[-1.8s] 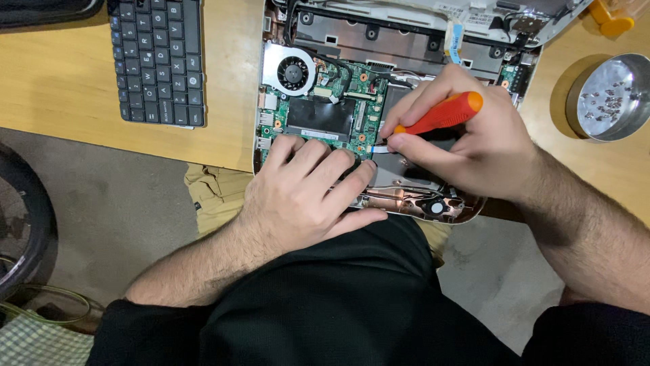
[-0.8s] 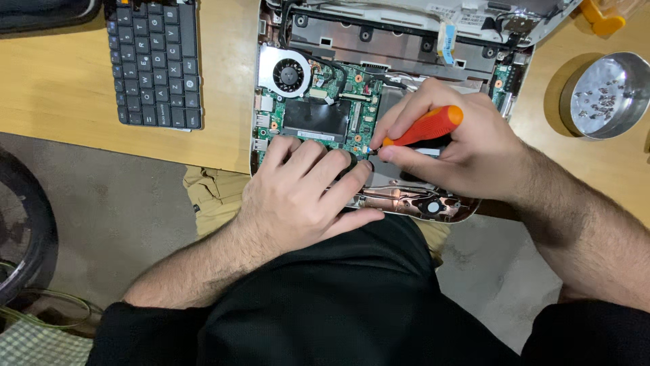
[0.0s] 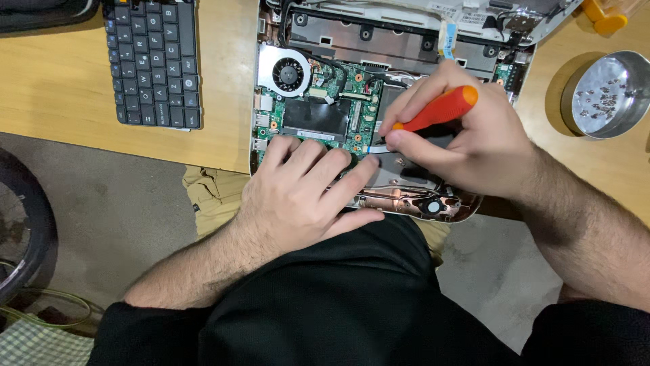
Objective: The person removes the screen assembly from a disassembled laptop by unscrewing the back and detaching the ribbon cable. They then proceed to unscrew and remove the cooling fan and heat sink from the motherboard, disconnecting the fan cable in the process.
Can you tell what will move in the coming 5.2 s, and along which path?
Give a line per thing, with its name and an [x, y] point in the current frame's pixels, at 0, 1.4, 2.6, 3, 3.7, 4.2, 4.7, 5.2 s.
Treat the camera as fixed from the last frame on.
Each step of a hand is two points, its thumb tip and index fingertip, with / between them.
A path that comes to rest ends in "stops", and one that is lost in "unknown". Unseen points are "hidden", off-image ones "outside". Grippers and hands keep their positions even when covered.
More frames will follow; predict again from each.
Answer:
orange-handled screwdriver: [427, 115] [477, 94] [437, 166] [424, 168] outside outside [450, 140] [458, 69]
short white ribbon cable: [381, 149] [381, 149] [376, 152] [368, 144] [577, 59] [594, 72] [616, 74] [616, 74]
left hand: [389, 216]/[367, 160] [383, 180]/[371, 158] [358, 161]/[353, 163] [371, 157]/[365, 150] [379, 176]/[372, 123] [380, 178]/[369, 150] [362, 176]/[325, 203] [264, 161]/[269, 174]
right hand: [385, 136]/[408, 116] [425, 120]/[470, 77] [398, 165]/[400, 144] [399, 166]/[397, 138] [641, 80]/outside [635, 94]/outside [414, 139]/[399, 122] [415, 89]/[465, 34]

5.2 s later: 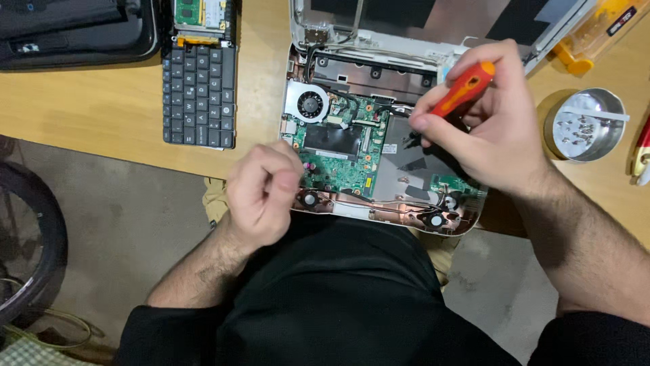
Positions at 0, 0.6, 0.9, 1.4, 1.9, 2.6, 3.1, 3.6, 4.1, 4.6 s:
orange-handled screwdriver: [450, 103] [498, 83] [501, 81] [480, 78] [472, 70] [431, 87] [329, 103] [325, 118] [310, 121] [309, 115]
left hand: [290, 174]/[292, 186] [327, 152]/[326, 143] [336, 158]/[330, 109] [311, 129]/[294, 107] [279, 127]/[285, 96] [288, 126]/[295, 115] [297, 137]/[300, 127] [295, 131]/[298, 128] stops
right hand: [415, 118]/[454, 76] [478, 74]/[508, 40] [475, 77]/[503, 42] [455, 82]/[485, 42] [442, 76]/[468, 39] [409, 104]/[458, 54] [320, 129]/[333, 73] [308, 142]/[319, 121] [306, 145]/[312, 104] [317, 120]/[307, 93]

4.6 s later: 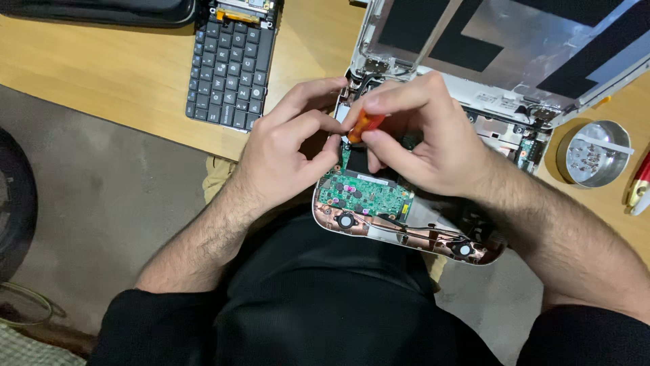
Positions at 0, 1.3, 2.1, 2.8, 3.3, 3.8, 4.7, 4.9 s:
orange-handled screwdriver: [364, 125] [372, 146] [359, 137] [354, 142] [359, 142] [355, 138] [377, 62] [378, 64]
left hand: [335, 133]/[341, 132] [343, 131]/[340, 136] [349, 148]/[355, 115] [351, 154]/[354, 126] [345, 152]/[330, 151] [347, 154]/[333, 145] [343, 144]/[344, 120] [343, 145]/[345, 119]
right hand: [367, 130]/[370, 103] [356, 162]/[350, 154] [366, 134]/[332, 123] [350, 148]/[321, 135] [356, 148]/[354, 120] [345, 151]/[335, 130] [355, 71]/[364, 44] [353, 74]/[362, 47]

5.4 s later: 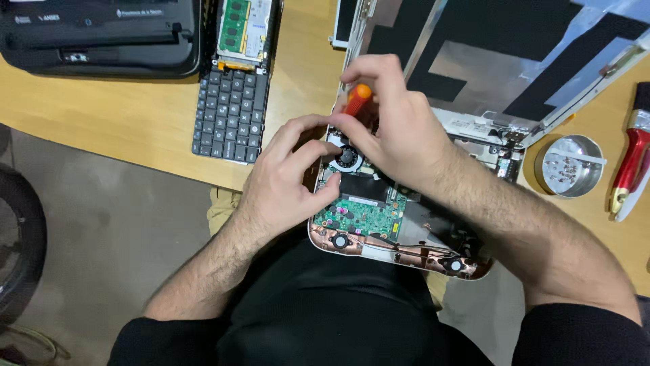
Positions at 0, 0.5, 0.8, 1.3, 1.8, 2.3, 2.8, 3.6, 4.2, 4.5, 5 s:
orange-handled screwdriver: [355, 102] [341, 112] [345, 116] [354, 107] [351, 107] [345, 108] [343, 116] [352, 103] [345, 104] [343, 101] [345, 96]
right hand: [332, 117]/[351, 75] [342, 112]/[322, 98] [347, 96]/[337, 94] [332, 120]/[333, 108] [335, 119]/[336, 95] [346, 94]/[328, 90] [350, 97]/[335, 77] [340, 114]/[338, 87] [363, 78]/[327, 62] [357, 80]/[323, 72] [340, 106]/[325, 81]

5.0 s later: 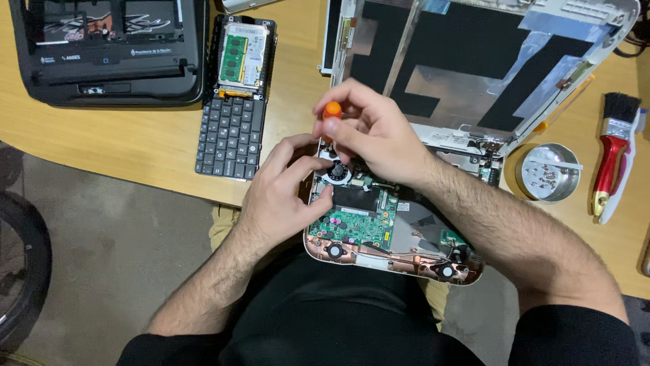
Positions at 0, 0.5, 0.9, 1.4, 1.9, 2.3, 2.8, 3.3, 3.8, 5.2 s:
orange-handled screwdriver: [331, 115] [335, 114] [336, 119] [344, 115] [327, 164] [384, 203] [574, 180] [399, 179] [357, 171] [406, 164]
left hand: [328, 185]/[330, 164] [329, 185]/[331, 164] [329, 177]/[314, 161] [322, 168]/[318, 166] [318, 172]/[311, 180] [331, 182]/[319, 186] [317, 176]/[326, 169] [326, 188]/[336, 157] [325, 188]/[332, 151] [330, 177]/[335, 159]
right hand: [327, 124]/[313, 103] [337, 108]/[319, 96] [342, 106]/[322, 104] [337, 123]/[333, 121] [321, 179]/[329, 174] [388, 211]/[378, 203] [546, 180]/[565, 173] [380, 191]/[383, 187] [336, 179]/[339, 173] [380, 168]/[382, 165]

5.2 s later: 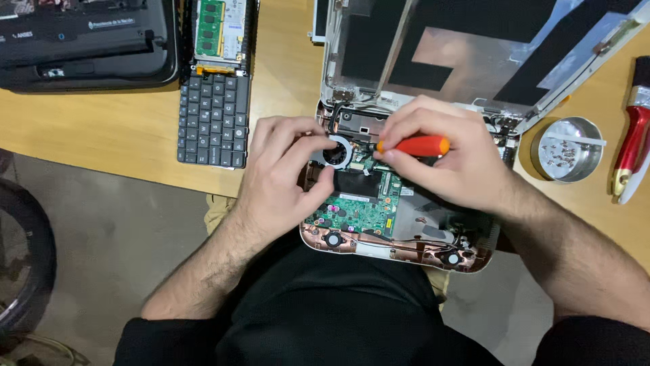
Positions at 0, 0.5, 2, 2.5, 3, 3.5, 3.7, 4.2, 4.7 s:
orange-handled screwdriver: [411, 147] [430, 145] [396, 162] stops
left hand: [326, 163]/[331, 142] [352, 158]/[357, 144] [354, 145]/[358, 143] stops
right hand: [381, 153]/[384, 150] [400, 157]/[407, 153] [387, 159]/[381, 152] [387, 155]/[382, 149] stops

